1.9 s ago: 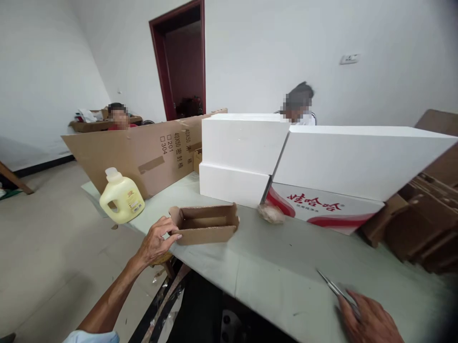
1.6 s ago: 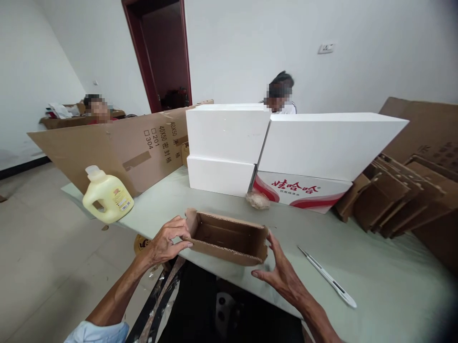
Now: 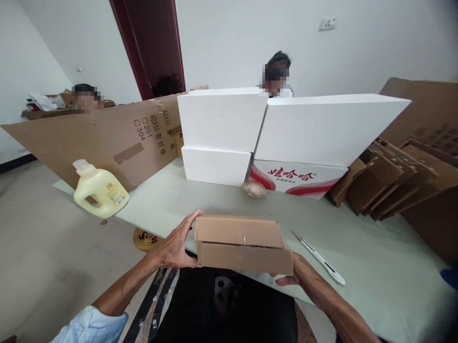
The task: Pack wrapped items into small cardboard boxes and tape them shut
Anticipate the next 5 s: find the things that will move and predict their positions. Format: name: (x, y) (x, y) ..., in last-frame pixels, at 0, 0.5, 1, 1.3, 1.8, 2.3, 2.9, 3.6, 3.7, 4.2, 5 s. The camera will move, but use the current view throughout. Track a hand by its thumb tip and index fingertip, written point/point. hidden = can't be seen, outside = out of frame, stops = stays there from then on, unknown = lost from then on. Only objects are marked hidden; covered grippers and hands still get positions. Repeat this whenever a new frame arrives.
small brown cardboard box: (242, 246) (236, 230) (238, 229) (239, 228) (238, 232) (236, 231) (237, 230) (236, 232) (235, 232) (237, 231) (239, 230)
white utility knife: (320, 258) (320, 258) (309, 250) (313, 230) (251, 231) (245, 231) (243, 226) (244, 227) (246, 226) (283, 227) (317, 254)
left hand: (201, 263)/(199, 209) (202, 250)/(202, 205) (205, 249)/(203, 209) (206, 248)/(200, 220) (207, 252)/(204, 228) (208, 250)/(204, 226) (207, 253)/(205, 227) (207, 252)/(205, 227) (206, 251)/(205, 227) (203, 251)/(202, 226) (202, 250)/(208, 223)
right hand: (277, 242)/(262, 250) (285, 231)/(274, 229) (316, 255)/(316, 259) (314, 238)/(310, 236) (274, 234)/(266, 232) (266, 231)/(264, 232) (260, 226)/(257, 226) (265, 221)/(261, 231) (272, 221)/(264, 232) (302, 226)/(298, 230) (290, 236)/(288, 222)

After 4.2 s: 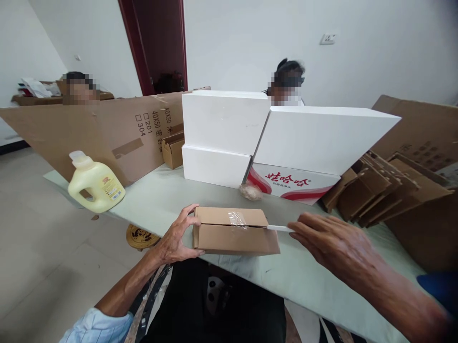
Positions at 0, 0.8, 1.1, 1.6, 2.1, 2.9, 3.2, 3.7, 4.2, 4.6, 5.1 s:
small brown cardboard box: (235, 232) (237, 231) (231, 229) (236, 231) (236, 231) (229, 233) (227, 243) (223, 247) stops
white utility knife: (282, 229) (305, 256) stops
strip of clear tape: (237, 219) hidden hidden hidden hidden hidden hidden (224, 237) (223, 240) (219, 242) (225, 240)
left hand: (200, 250)/(201, 225) (199, 248)/(206, 222) (205, 237)/(211, 216) (231, 225)/(232, 225) (232, 221)/(234, 228) (220, 207)/(216, 211) (223, 216)/(218, 218) (219, 225)/(215, 227) (217, 220)/(211, 222) (217, 233)/(214, 235) (221, 237)/(219, 242)
right hand: (299, 228)/(294, 233) (285, 238)/(285, 224) (251, 235)/(254, 221) (246, 236)/(247, 222) (238, 243)/(245, 221) (249, 240)/(247, 232) (253, 246)/(248, 246) (248, 251)/(245, 259) (250, 255)/(251, 270) (249, 256)/(253, 274) (249, 252)/(249, 267)

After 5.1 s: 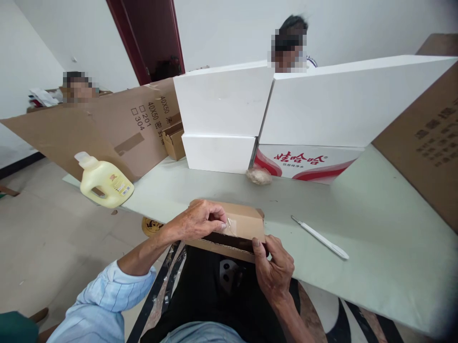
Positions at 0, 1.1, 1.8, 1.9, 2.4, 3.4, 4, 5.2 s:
small brown cardboard box: (228, 233) (234, 230) (233, 230) (233, 230) (225, 227) (237, 226) (236, 225) (233, 227)
strip of clear tape: (229, 227) (231, 223) (232, 223) (231, 221) (219, 210) hidden hidden hidden
left hand: (224, 225)/(223, 229) (229, 232)/(228, 232) (228, 221)/(223, 230) (227, 218)/(223, 228) (224, 193)/(221, 201) (267, 168)/(265, 173) (262, 175)/(261, 176) (260, 179)/(272, 163)
right hand: (256, 238)/(257, 252) (257, 235)/(255, 245) (256, 233)/(256, 246) (256, 234)/(255, 247) (257, 230)/(255, 239) (267, 247)/(263, 249) (264, 247)/(263, 251) (269, 238)/(265, 247)

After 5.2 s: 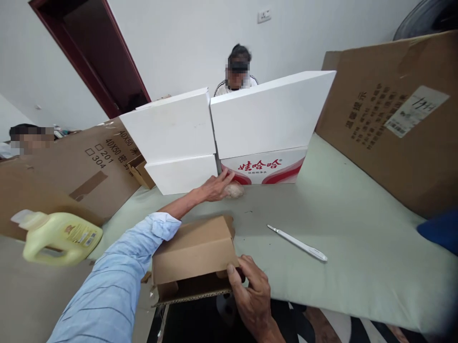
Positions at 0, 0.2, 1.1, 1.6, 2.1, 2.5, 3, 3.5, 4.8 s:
small brown cardboard box: (195, 259) (191, 264) (165, 263) (173, 246) (177, 256) (193, 247) (204, 257) outside (314, 157)
left hand: (226, 193)/(233, 175) (199, 195)/(208, 186) (164, 291)/(184, 233) (167, 265)/(174, 229) (168, 257)/(156, 223) (180, 231)/(155, 214) (190, 221)/(163, 205) (178, 231)/(174, 228) (189, 247)/(187, 249)
right hand: (232, 262)/(230, 274) (236, 252)/(233, 260) (211, 256)/(208, 242) (220, 261)/(215, 241) (225, 247)/(227, 230) (237, 244)/(245, 222) (249, 269)/(265, 286) (431, 252)/(430, 281) (308, 171)/(316, 168)

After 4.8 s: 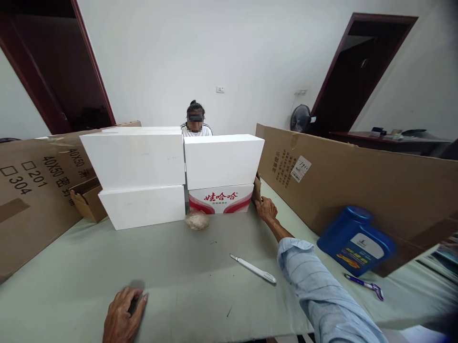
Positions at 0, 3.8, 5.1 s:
small brown cardboard box: (257, 191) (250, 197) (250, 197)
small brown cardboard box: (89, 202) (123, 286) (164, 291)
left hand: (145, 295)/(142, 298) (67, 342)/(59, 334) outside/(107, 296)
right hand: (254, 201)/(258, 198) (223, 266)/(224, 247) (192, 281)/(197, 247)

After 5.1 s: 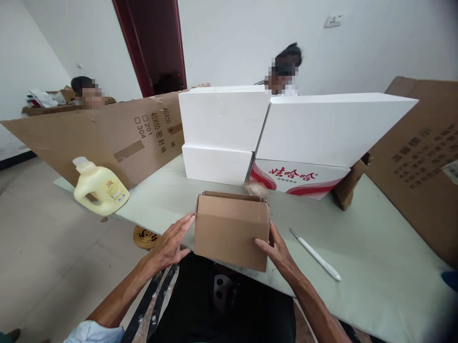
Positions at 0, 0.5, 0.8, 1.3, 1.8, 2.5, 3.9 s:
white utility knife: (316, 255) (316, 255) (316, 255) (306, 249) (283, 234) (215, 231) (205, 229)
small brown cardboard box: (232, 232) (238, 241) (234, 236) (231, 228) stops
left hand: (187, 247)/(194, 217) (196, 261)/(201, 217) (195, 255)/(200, 208) (200, 248)/(201, 211) (201, 248)/(202, 211) (202, 253)/(202, 213) (202, 252)/(203, 212)
right hand: (256, 236)/(259, 214) (279, 236)/(254, 238) (276, 242)/(258, 255) (310, 253)/(316, 256) (297, 238)/(295, 240) (262, 233)/(262, 235) (250, 221)/(268, 229)

